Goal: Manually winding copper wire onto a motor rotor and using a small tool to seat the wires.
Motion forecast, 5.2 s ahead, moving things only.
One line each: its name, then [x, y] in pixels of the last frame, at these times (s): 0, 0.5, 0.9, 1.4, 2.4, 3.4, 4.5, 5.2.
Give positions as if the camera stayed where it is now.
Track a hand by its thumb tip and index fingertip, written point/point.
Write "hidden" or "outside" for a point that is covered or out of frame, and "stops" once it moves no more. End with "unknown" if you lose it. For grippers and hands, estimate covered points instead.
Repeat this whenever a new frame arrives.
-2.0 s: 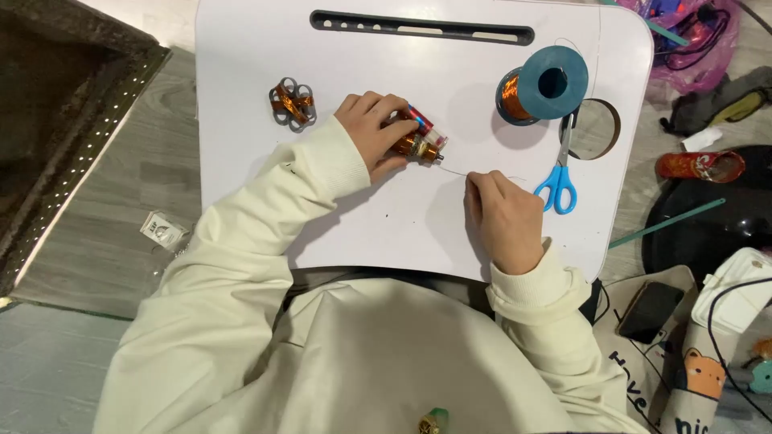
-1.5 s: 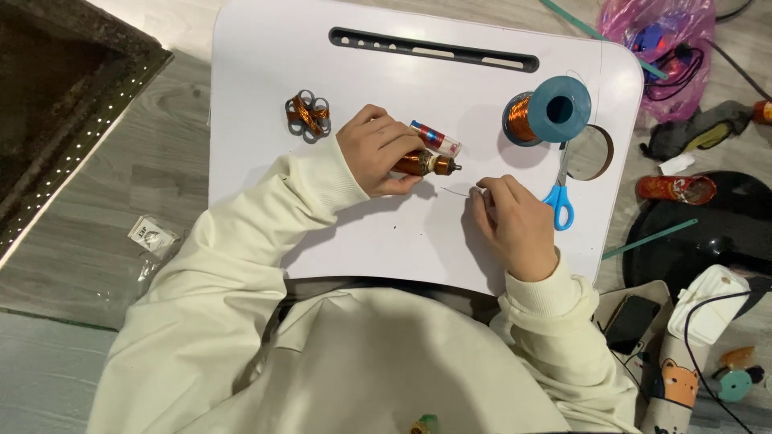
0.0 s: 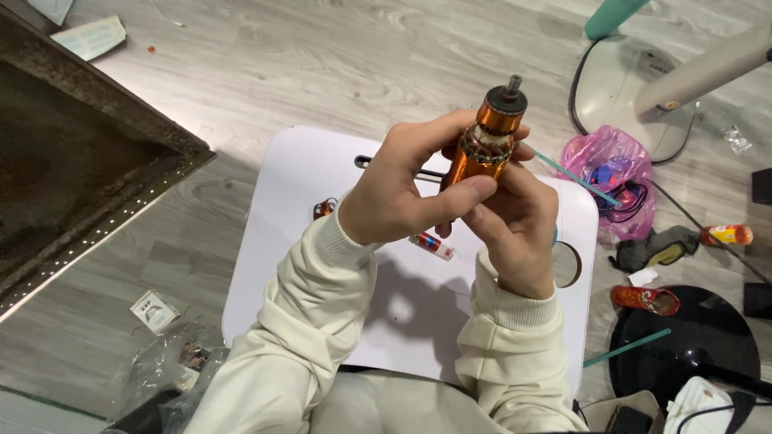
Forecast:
copper-wound motor rotor: [485, 153] [493, 138] [488, 144] [486, 145] [489, 145] [522, 165] [510, 163] [507, 161]
left hand: [491, 182]/[520, 131] [487, 174]/[506, 99] [488, 171]/[490, 93] [480, 168]/[493, 96] [485, 158]/[500, 134] [501, 182]/[522, 125] [494, 184]/[507, 129] [489, 170]/[507, 129]
right hand: [464, 200]/[460, 197] [474, 188]/[470, 162] [470, 180]/[470, 172] [464, 182]/[470, 170] [486, 178]/[471, 163] [527, 189]/[500, 186] [506, 197]/[489, 198] [514, 194]/[468, 163]

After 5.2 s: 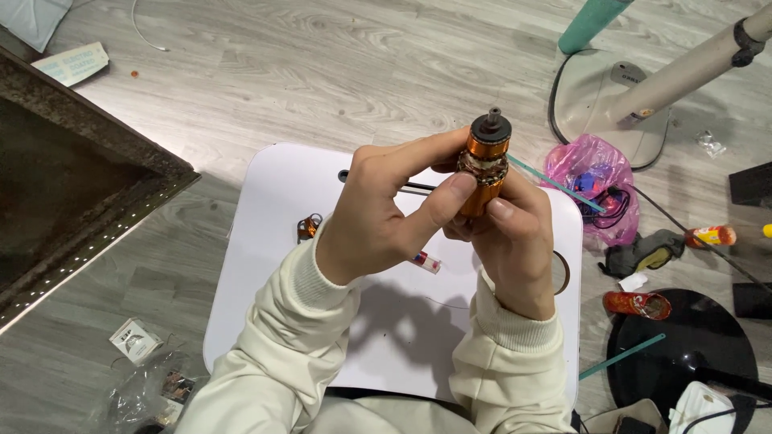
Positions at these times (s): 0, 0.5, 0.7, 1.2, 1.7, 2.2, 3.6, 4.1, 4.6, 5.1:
copper-wound motor rotor: [482, 169] [479, 177] [477, 181] [487, 180] [499, 182] [488, 188] [489, 162] [486, 162] [487, 163] [489, 171]
left hand: [463, 178]/[479, 137] [469, 192]/[481, 145] [475, 198]/[482, 146] [478, 202]/[486, 141] [475, 208]/[488, 145] [481, 206]/[494, 160] [476, 186]/[481, 123] [476, 184]/[480, 123] [470, 186]/[478, 123] [481, 196]/[479, 137]
right hand: [491, 201]/[446, 173] [486, 211]/[466, 201] [484, 209]/[461, 191] [500, 208]/[463, 207] [519, 205]/[489, 227] [488, 225]/[472, 231] [505, 213]/[463, 177] [494, 223]/[458, 169] [491, 215]/[470, 191] [490, 221]/[460, 183]

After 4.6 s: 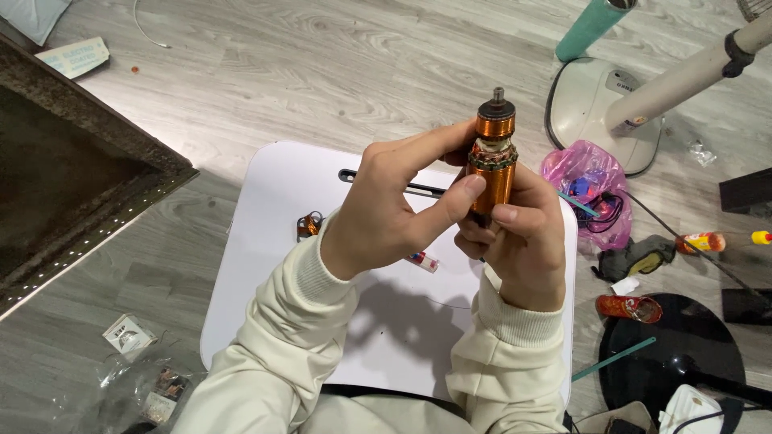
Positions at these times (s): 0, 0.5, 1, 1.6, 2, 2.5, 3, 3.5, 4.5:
copper-wound motor rotor: [491, 160] [492, 168] [495, 169] [513, 172] [506, 184] [491, 184] [493, 185] [490, 187] [521, 226]
left hand: [475, 181]/[484, 121] [485, 191]/[485, 134] [490, 194]/[486, 135] [492, 206]/[509, 132] [484, 196]/[508, 140] [478, 188]/[503, 137] [479, 191]/[500, 158] [478, 194]/[506, 151] [474, 227]/[485, 197]
right hand: [493, 211]/[472, 189] [492, 217]/[463, 180] [496, 215]/[469, 186] [519, 212]/[484, 213] [489, 216]/[451, 179] [469, 184]/[484, 154] [476, 179]/[490, 156] [471, 197]/[476, 175] [510, 198]/[532, 184]

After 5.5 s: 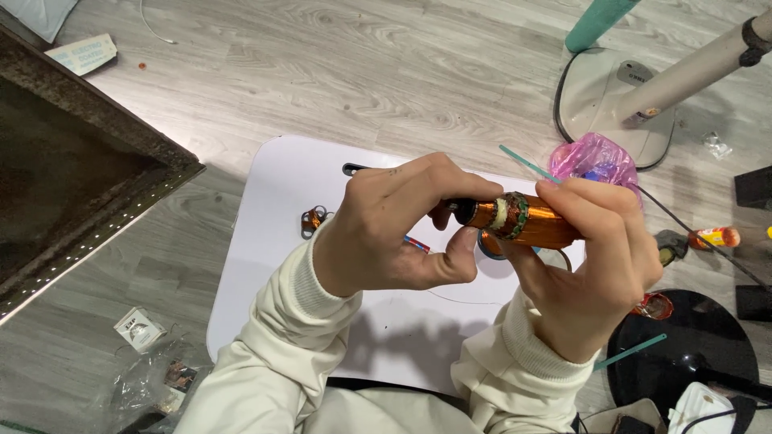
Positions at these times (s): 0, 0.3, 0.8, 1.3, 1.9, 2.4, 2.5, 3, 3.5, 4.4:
copper-wound motor rotor: [521, 219] [518, 220] [518, 219] [514, 224] [517, 227] [521, 225] [520, 226] [511, 223] [507, 229] [494, 231]
left hand: [469, 217]/[493, 191] [465, 222]/[486, 191] [462, 223]/[490, 189] [465, 229]/[487, 199] [466, 233]/[489, 199] [467, 229]/[496, 194] [464, 234]/[495, 196] [460, 228]/[491, 193] [454, 231]/[484, 199] [459, 235]/[479, 209]
right hand: [491, 217]/[547, 186] [494, 217]/[553, 193] [486, 219]/[546, 186] [495, 220]/[531, 189] [495, 230]/[531, 191] [488, 220]/[538, 196] [495, 222]/[538, 196] [485, 242]/[506, 197] [477, 239]/[518, 199] [473, 248]/[480, 207]

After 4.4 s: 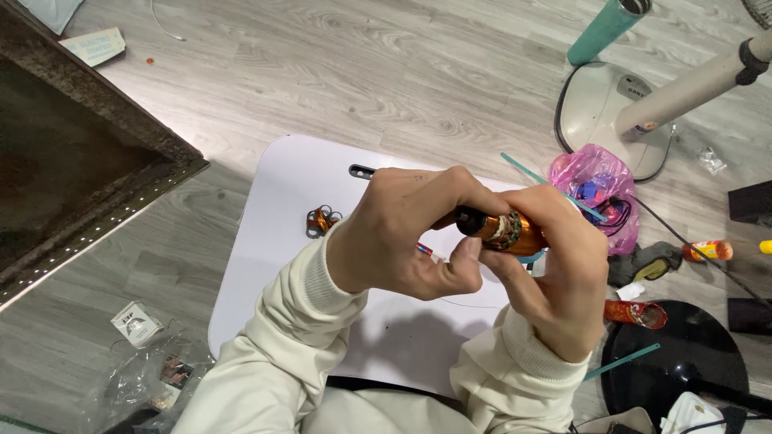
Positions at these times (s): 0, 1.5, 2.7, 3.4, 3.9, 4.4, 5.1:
copper-wound motor rotor: [507, 231] [497, 226] [507, 229] [501, 221] [502, 213] [504, 212] [496, 216]
left hand: [473, 234]/[494, 209] [448, 227]/[489, 202] [458, 227]/[491, 200] [454, 217]/[485, 196] [458, 207]/[490, 179] [458, 207]/[489, 183] [449, 213]/[471, 180]
right hand: [485, 247]/[492, 208] [470, 238]/[489, 201] [476, 242]/[496, 201] [474, 219]/[513, 186] [484, 218]/[520, 180] [497, 231]/[513, 186] [481, 240]/[526, 197]

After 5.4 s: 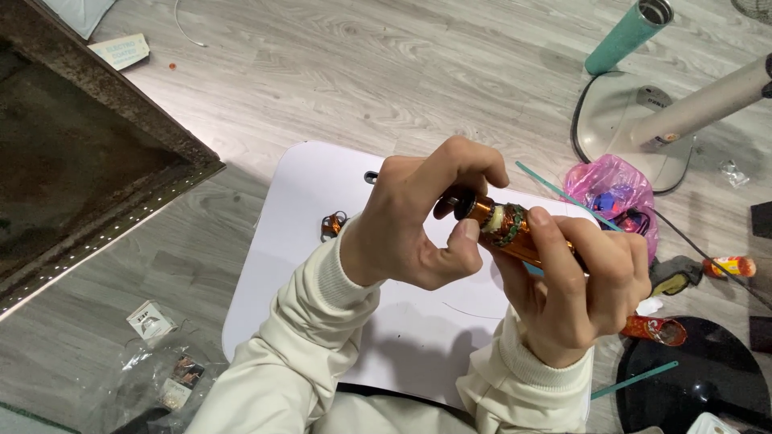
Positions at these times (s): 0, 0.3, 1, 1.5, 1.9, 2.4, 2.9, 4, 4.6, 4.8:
copper-wound motor rotor: [513, 229] [526, 229] [529, 237] [528, 240] [532, 244] [524, 236] [521, 238] [526, 246] [531, 256] [532, 257]
left hand: [465, 222]/[495, 182] [502, 229]/[496, 197] [481, 238]/[491, 209] [478, 246]/[489, 219] [482, 248]/[501, 220] [484, 239]/[504, 219] [479, 238]/[503, 220] [499, 242]/[533, 220] [496, 258]/[537, 238] [499, 256]/[538, 236]
right hand: [496, 247]/[538, 218] [508, 242]/[552, 218] [506, 228]/[544, 191] [522, 227]/[544, 206] [530, 250]/[550, 215] [493, 247]/[548, 188] [520, 236]/[535, 209] [507, 221]/[517, 198] [521, 233]/[520, 225] [522, 230]/[522, 226]

